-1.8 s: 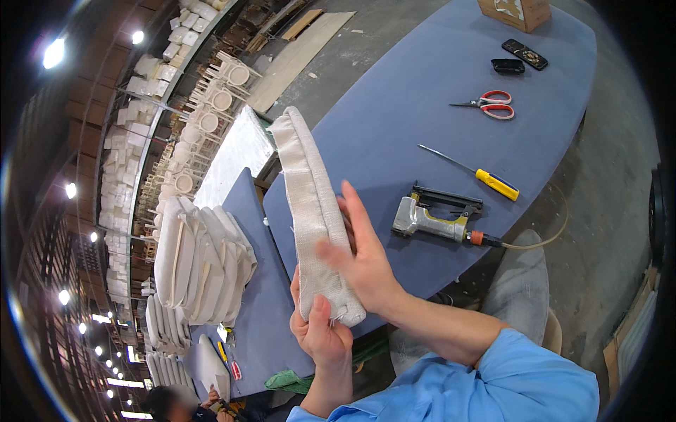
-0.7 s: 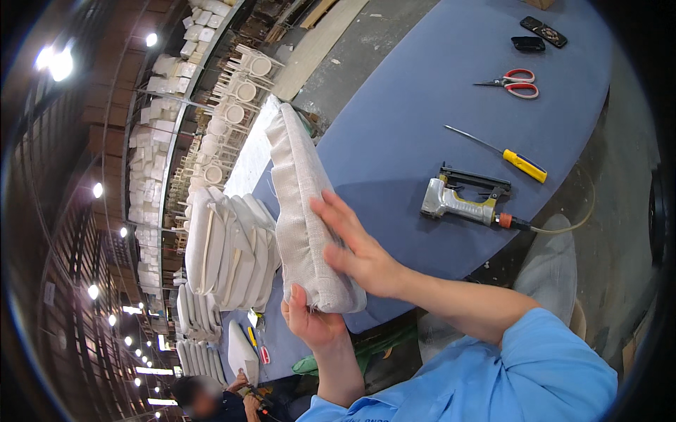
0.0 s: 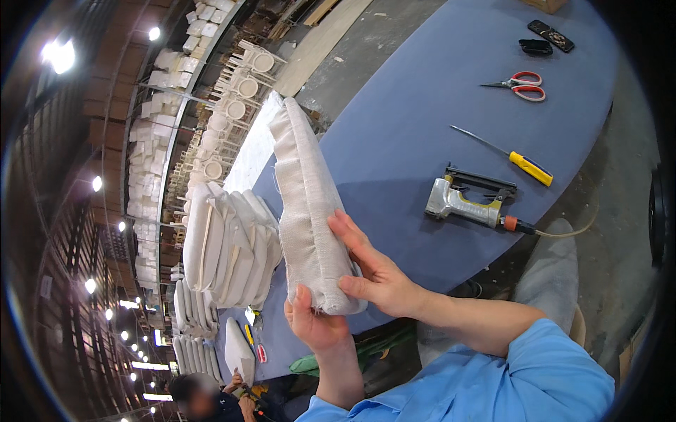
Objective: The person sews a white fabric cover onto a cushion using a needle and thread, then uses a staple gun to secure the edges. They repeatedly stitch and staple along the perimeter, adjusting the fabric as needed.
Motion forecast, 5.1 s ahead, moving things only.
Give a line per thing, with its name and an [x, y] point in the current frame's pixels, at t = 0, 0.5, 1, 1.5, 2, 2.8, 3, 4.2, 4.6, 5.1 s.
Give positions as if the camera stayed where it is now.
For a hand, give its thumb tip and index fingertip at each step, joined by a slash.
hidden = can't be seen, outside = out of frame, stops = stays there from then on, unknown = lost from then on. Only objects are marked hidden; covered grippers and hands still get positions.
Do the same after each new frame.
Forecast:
white fabric-covered cushion: [314, 206] [343, 199] [393, 208] [409, 219] [410, 222] [408, 220] [406, 221] [409, 221] stops
silver pneumatic staple gun: [467, 199] [467, 199] [470, 185] [546, 241] [516, 286] [504, 290] [506, 283] [506, 293] [500, 297] [543, 310]
left hand: [295, 288]/[301, 256] [342, 281]/[333, 248] [428, 288]/[435, 275] [467, 291]/[462, 304] [472, 291]/[465, 306] [474, 290]/[469, 305] [466, 286]/[461, 300] [471, 288]/[463, 299] [468, 283]/[461, 296] [466, 291]/[453, 290]
right hand: [338, 286]/[330, 217] [401, 231]/[394, 196] [477, 199]/[472, 173] [539, 274]/[525, 231] [528, 301]/[495, 271] [517, 301]/[490, 275] [520, 298]/[490, 269] [514, 311]/[488, 280] [514, 314]/[488, 281] [550, 324]/[526, 288]

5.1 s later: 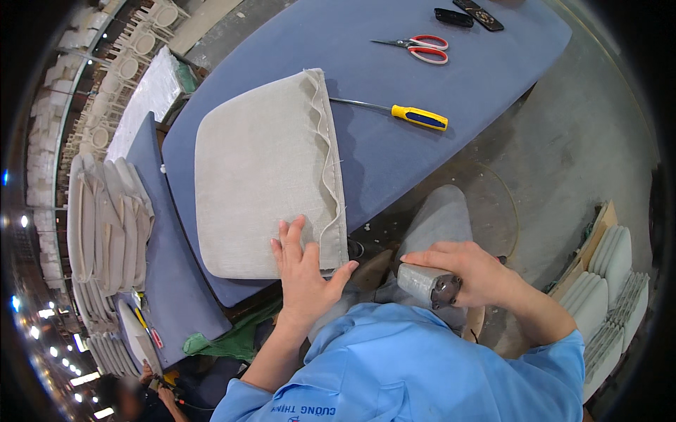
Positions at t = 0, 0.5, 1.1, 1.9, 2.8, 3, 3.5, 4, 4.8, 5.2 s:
white fabric-covered cushion: [269, 179] [270, 174] [271, 169] [262, 178] [132, 250] [132, 265] [128, 269] [115, 256] [125, 227] [151, 223]
silver pneumatic staple gun: [428, 285] [443, 277] [439, 259] [406, 87] stops
left hand: [335, 258]/[321, 257] [324, 217]/[315, 226] [322, 207]/[312, 210] [304, 266]/[294, 229] [151, 307]/[123, 301] [145, 312]/[113, 309] [139, 311]/[126, 311] [131, 323]/[134, 318] [135, 340]/[134, 327] [136, 322]/[132, 325]
right hand: [441, 296]/[405, 258] [451, 290]/[420, 248] [444, 277]/[420, 233] [410, 106]/[402, 73] [110, 271]/[99, 246] [109, 277]/[109, 257] [112, 279]/[110, 263] [138, 324]/[119, 307] [124, 315]/[121, 301] [347, 114]/[347, 98]

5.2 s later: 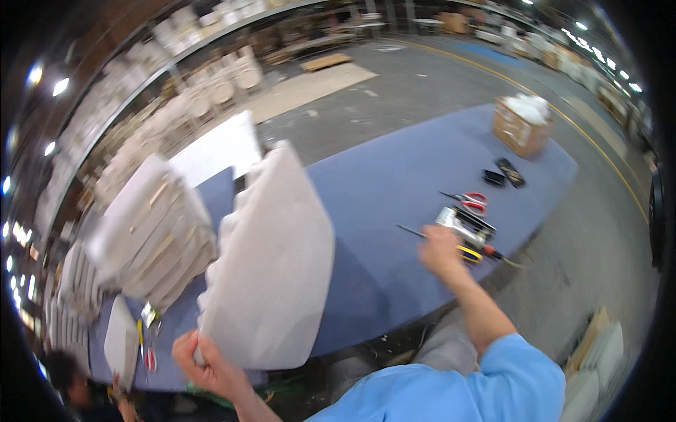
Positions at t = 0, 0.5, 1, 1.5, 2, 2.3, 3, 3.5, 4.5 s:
white fabric-covered cushion: [272, 264] [263, 289] [292, 291] [294, 270] [302, 264] [317, 277] [316, 258] [335, 236] [306, 257]
long yellow-handled screwdriver: [454, 249] [409, 234] [373, 274] [353, 275] [391, 201] [296, 216] [299, 276] [329, 280] [485, 166]
left hand: [206, 335]/[196, 336] [252, 319]/[209, 304] [304, 324]/[244, 302] [314, 320]/[258, 295] [313, 302]/[244, 278] [331, 303]/[255, 278] [357, 303]/[267, 279] [381, 291]/[288, 255] [303, 284]/[260, 261]
right hand: [423, 241]/[425, 230] [401, 240]/[401, 228] [321, 283]/[329, 252] [339, 285]/[342, 261] [358, 221]/[345, 192] [293, 243]/[283, 221] [311, 298]/[295, 274] [334, 304]/[318, 277] [460, 175]/[449, 155]

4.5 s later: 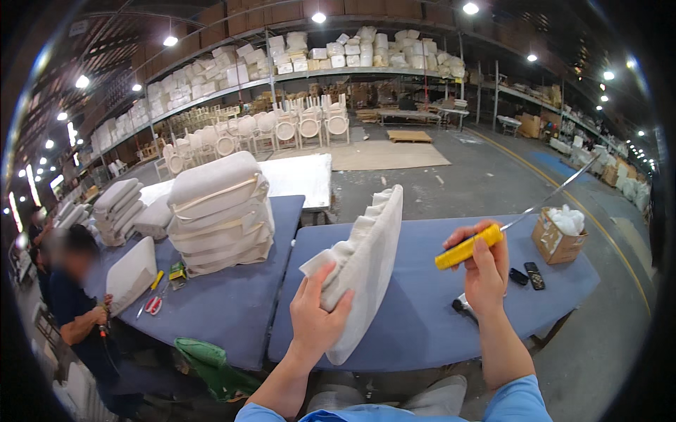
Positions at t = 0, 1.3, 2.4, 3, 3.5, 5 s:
white fabric-covered cushion: [361, 269] [374, 274] [396, 282] [396, 292] [397, 295] [377, 282]
long yellow-handled screwdriver: [492, 234] [438, 202] [486, 266] [573, 244] [533, 236] [482, 216]
left hand: [349, 289]/[329, 259] [286, 301]/[294, 298] [458, 284]/[456, 264] [448, 303]/[421, 282] [453, 308]/[426, 294] [444, 278]/[425, 256]
right hand: [476, 238]/[473, 226] [427, 201]/[425, 199] [483, 255]/[469, 259] [557, 230]/[541, 241] [526, 219]/[520, 245] [473, 206]/[479, 224]

